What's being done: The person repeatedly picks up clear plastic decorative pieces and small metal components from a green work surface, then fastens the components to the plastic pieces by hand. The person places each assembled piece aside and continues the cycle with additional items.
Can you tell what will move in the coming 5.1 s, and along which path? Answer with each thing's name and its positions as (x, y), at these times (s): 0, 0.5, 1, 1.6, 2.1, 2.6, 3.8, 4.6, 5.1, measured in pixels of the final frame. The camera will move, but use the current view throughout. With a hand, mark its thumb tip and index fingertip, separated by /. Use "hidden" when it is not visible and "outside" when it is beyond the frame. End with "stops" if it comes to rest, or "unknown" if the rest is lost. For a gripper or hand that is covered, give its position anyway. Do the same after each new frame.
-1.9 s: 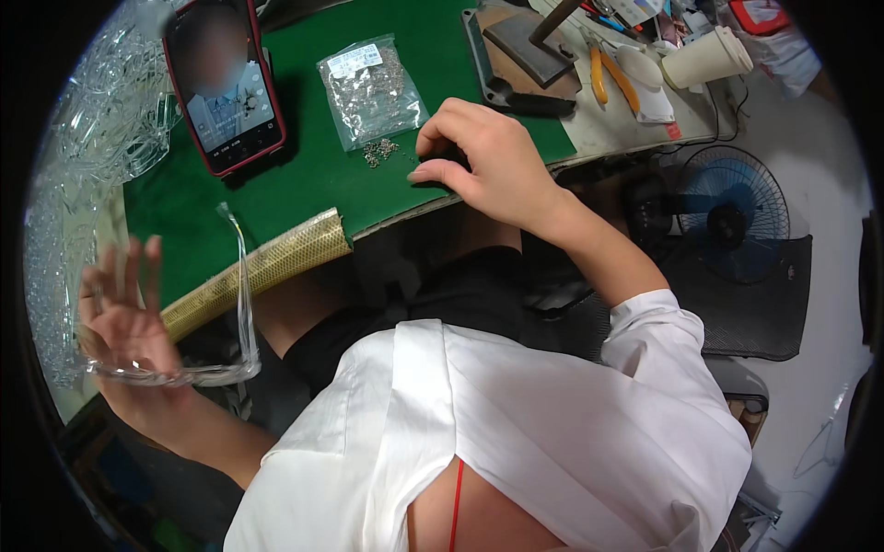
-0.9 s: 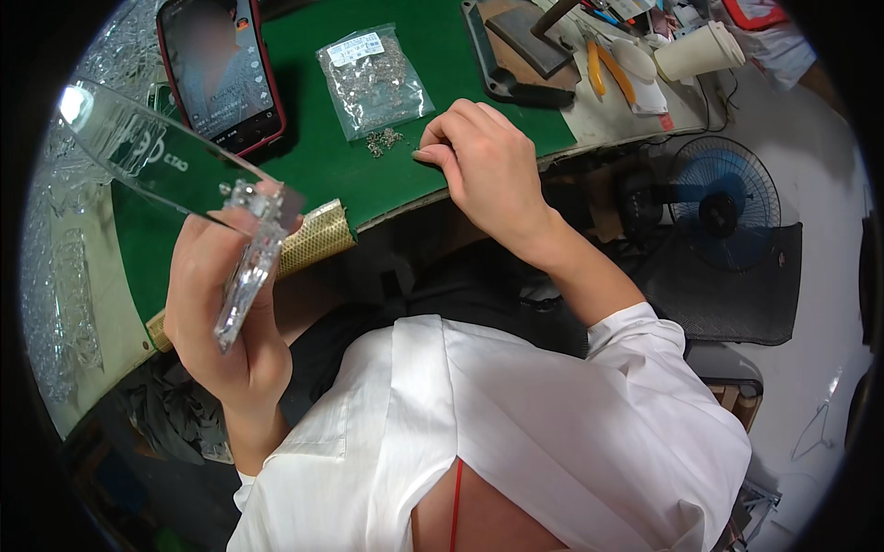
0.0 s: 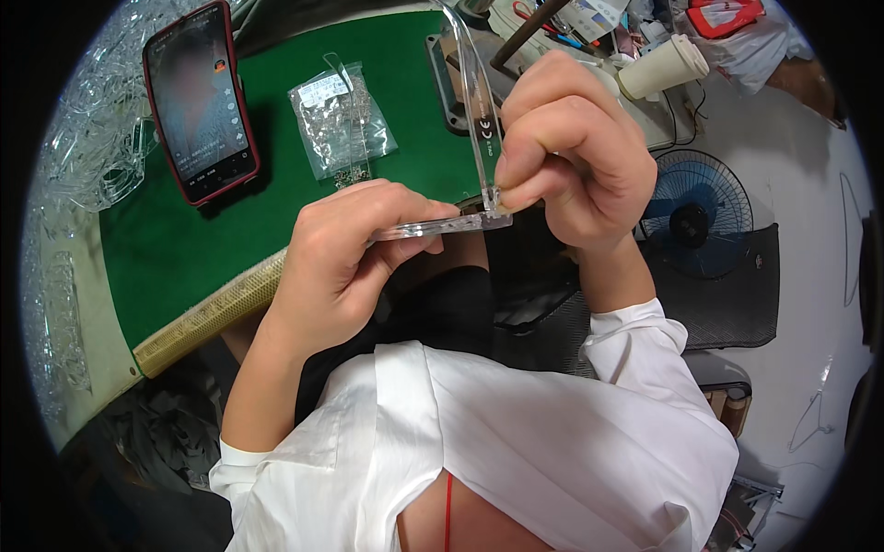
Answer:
clear plastic eyeglass frame: (439, 210) (442, 204) (443, 206) (448, 205) (449, 199) (513, 19) (435, 84) (66, 336) (55, 333)
left hand: (411, 242)/(444, 213) (405, 242)/(445, 211) (418, 244)/(448, 214) (434, 235)/(450, 222) (434, 225)/(451, 211) (511, 66)/(521, 51) (375, 126)/(399, 104) (71, 329)/(54, 305) unknown
right hand: (487, 207)/(500, 156) (486, 179)/(506, 152) (493, 173)/(506, 147) (496, 170)/(513, 148) (499, 169)/(516, 148) (621, 51)/(595, 54) (719, 39)/(722, 22) (458, 132)/(459, 123) (448, 123)/(451, 121)

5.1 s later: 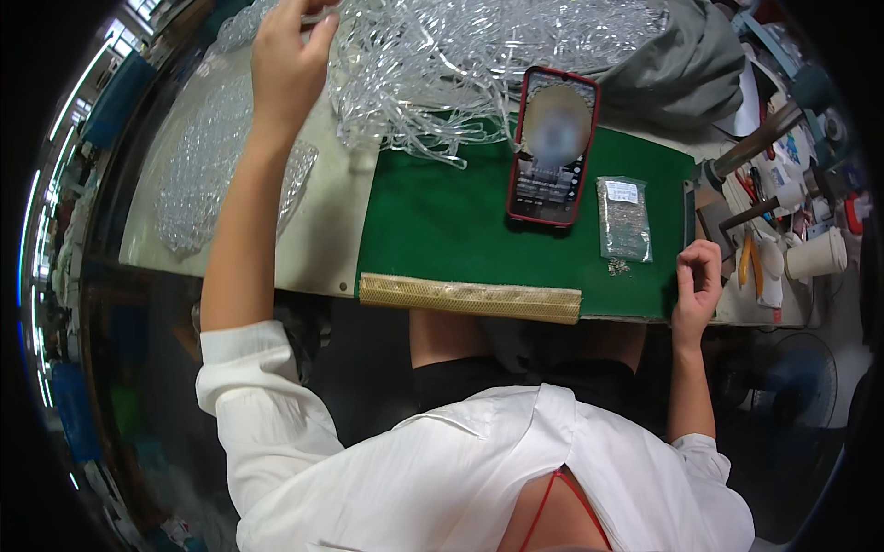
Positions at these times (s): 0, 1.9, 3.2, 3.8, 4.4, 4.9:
clear plastic eyeglass frame: hidden (536, 204) (539, 338) (659, 337) stops
left hand: (340, 25)/outside (499, 93)/(486, 69) (530, 408)/(521, 320) (663, 362)/(691, 298) (666, 363)/(693, 288) (670, 360)/(694, 286)
right hand: (682, 258)/(685, 258) (647, 306)/(646, 282) (668, 272)/(667, 272) (689, 339)/(706, 327) stops

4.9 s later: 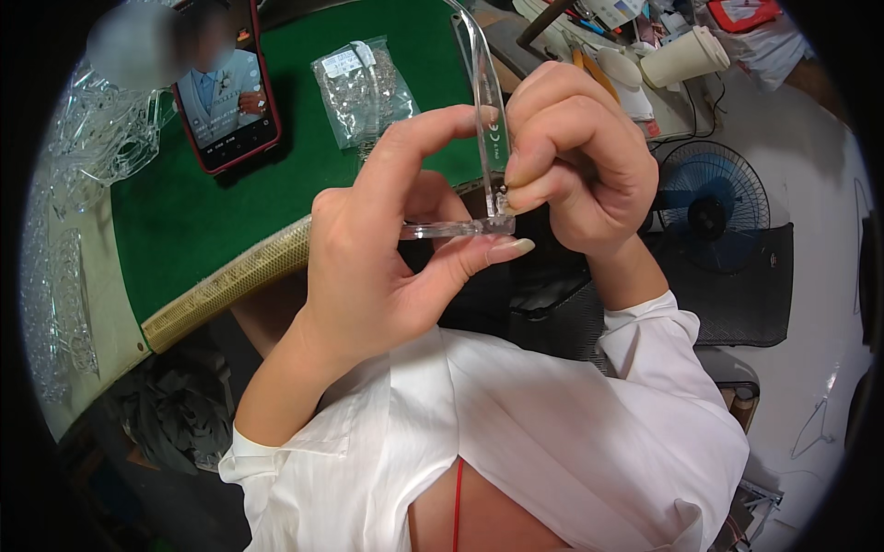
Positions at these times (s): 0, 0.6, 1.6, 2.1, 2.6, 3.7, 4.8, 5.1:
clear plastic eyeglass frame: (459, 214) (451, 204) outside outside outside (193, 332) (238, 310) (439, 195)
left hand: (489, 242)/(467, 118) (483, 229)/(457, 105) (578, 30)/(577, 22) (587, 9)/outside (572, 22)/outside (188, 391)/(154, 212) (260, 357)/(205, 152) (478, 240)/(425, 101)
right hand: (491, 192)/(512, 161) (490, 185)/(509, 163) (655, 5)/outside unknown

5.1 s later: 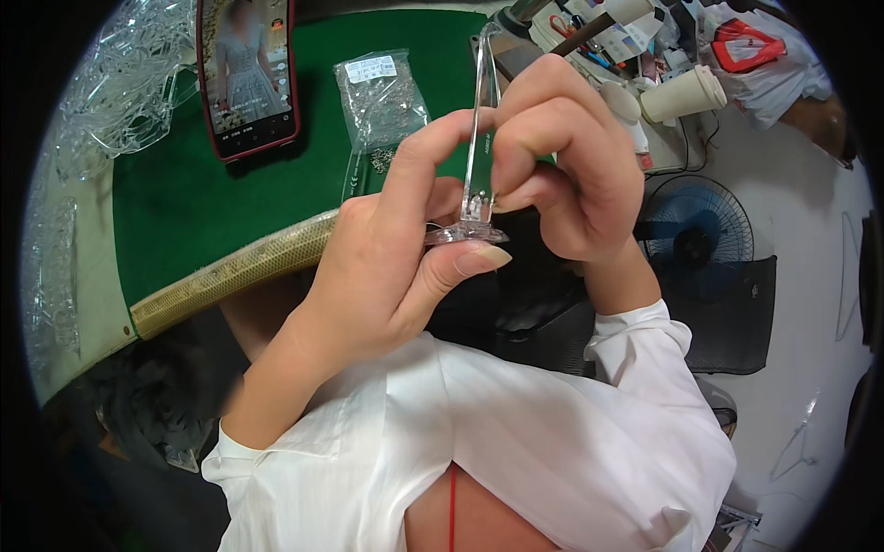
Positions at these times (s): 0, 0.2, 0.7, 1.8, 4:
clear plastic eyeglass frame: (463, 207) (468, 200) (462, 195) (384, 160) (489, 92)
left hand: (498, 252)/(455, 117) (493, 240)/(464, 112) (488, 234)/(459, 116) (420, 203)/(372, 58) (516, 135)/(488, 43)
right hand: (479, 196)/(499, 160) (479, 201)/(501, 160) (481, 187)/(492, 164) (485, 124)/(483, 117) (508, 122)/(493, 104)

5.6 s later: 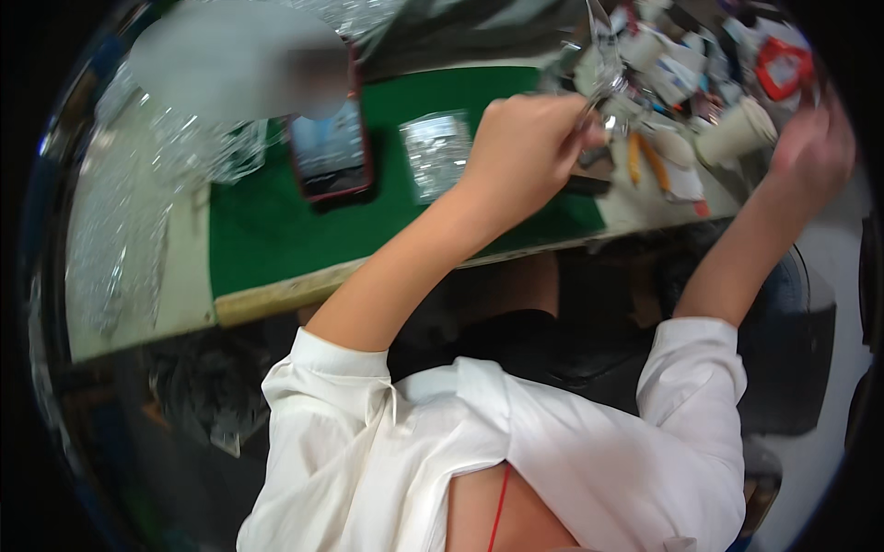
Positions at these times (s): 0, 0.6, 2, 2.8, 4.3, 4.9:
clear plastic eyeglass frame: (594, 90) (159, 293) hidden hidden hidden hidden
clear plastic eyeglass frame: hidden hidden hidden hidden (235, 366) (329, 296)
stack of clear eyeglass frames: (141, 262) (141, 262) (101, 174) hidden hidden hidden
left hand: (599, 132)/(586, 125) (140, 320)/(146, 305) (81, 196)/(93, 163) (173, 56)/(183, 33) (225, 507)/(228, 279) (379, 311)/(343, 305)

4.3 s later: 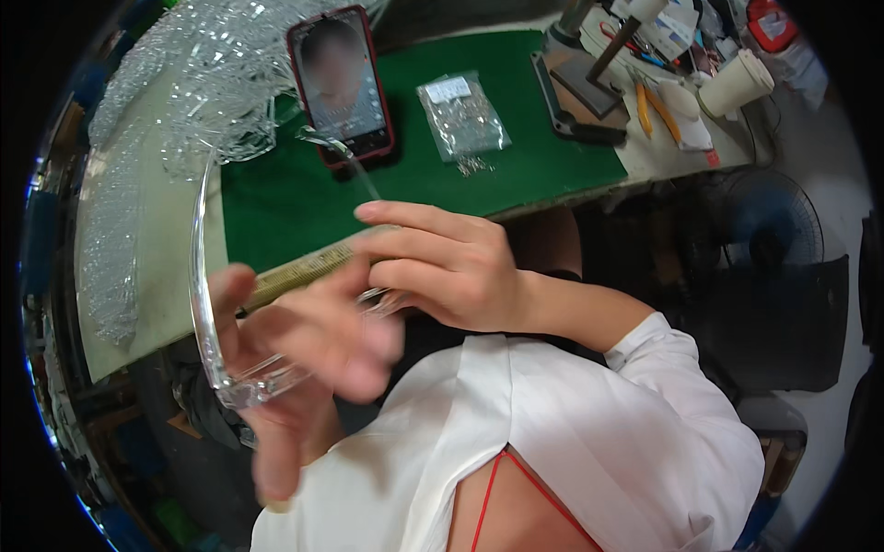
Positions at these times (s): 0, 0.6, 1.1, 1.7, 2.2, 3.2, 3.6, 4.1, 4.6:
clear plastic eyeglass frame: (262, 345) (356, 261) (328, 235) (320, 214) (332, 210) (538, 195) stops
left hand: (266, 510)/(250, 238) (411, 271)/(373, 268) (375, 250)/(358, 236) (352, 238)/(330, 192) (362, 240)/(350, 197) (516, 214)/(535, 199) (516, 221)/(532, 204) (520, 220)/(534, 209) (524, 226)/(536, 211)
right hand: (380, 303)/(378, 272) (514, 180)/(489, 164) (531, 165)/(527, 159) (521, 165)/(524, 159) (522, 170)/(525, 160) (573, 171)/(586, 149) (569, 172)/(579, 149) (575, 165)/(581, 148) (571, 157)/(580, 147)

